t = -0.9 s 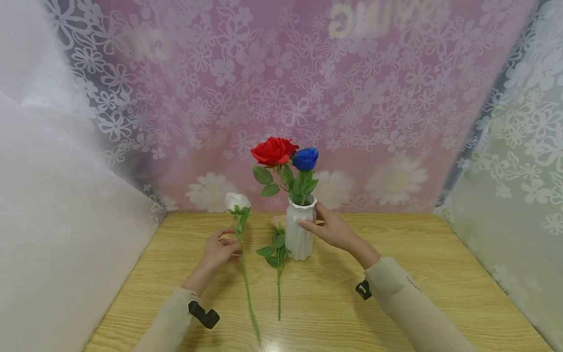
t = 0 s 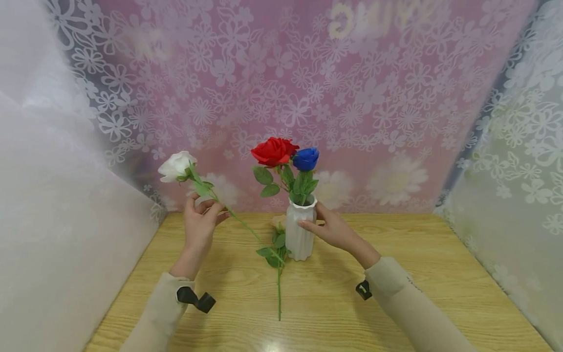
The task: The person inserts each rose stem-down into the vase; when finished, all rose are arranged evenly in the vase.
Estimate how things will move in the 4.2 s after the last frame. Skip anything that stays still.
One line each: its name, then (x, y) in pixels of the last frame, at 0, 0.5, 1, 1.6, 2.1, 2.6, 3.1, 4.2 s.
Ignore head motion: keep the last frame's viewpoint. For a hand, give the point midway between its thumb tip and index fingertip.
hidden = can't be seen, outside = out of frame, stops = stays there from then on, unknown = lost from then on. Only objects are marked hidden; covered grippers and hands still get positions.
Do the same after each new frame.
white rose: (202, 188) (187, 171) (191, 162) (209, 157) (216, 152) (247, 162) (252, 163) (268, 162)
left hand: (222, 196) (217, 175) (220, 168) (237, 167) (244, 164) (271, 172) (281, 176) (296, 185)

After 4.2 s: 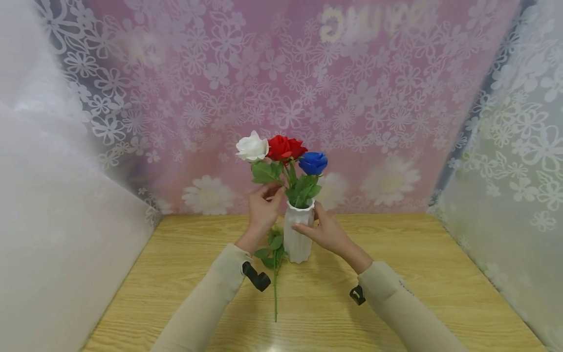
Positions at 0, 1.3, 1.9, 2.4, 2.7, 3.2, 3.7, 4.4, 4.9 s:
white rose: (262, 163) (272, 176) stops
left hand: (290, 186) (294, 197) (295, 199) (281, 216) (275, 228) (272, 246) (277, 258) (282, 262) (275, 256)

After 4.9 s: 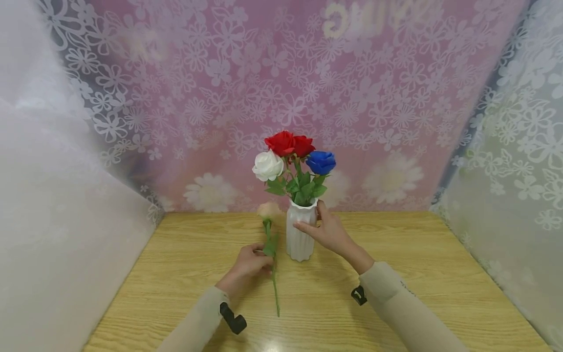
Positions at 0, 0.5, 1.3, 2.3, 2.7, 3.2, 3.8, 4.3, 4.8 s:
peach rose: (270, 240) (250, 219) (213, 182) (255, 159) (280, 156) (304, 165) (310, 170) stops
left hand: (277, 253) (268, 235) (252, 197) (283, 181) (296, 185) (309, 194) (309, 195) (309, 200) (307, 195)

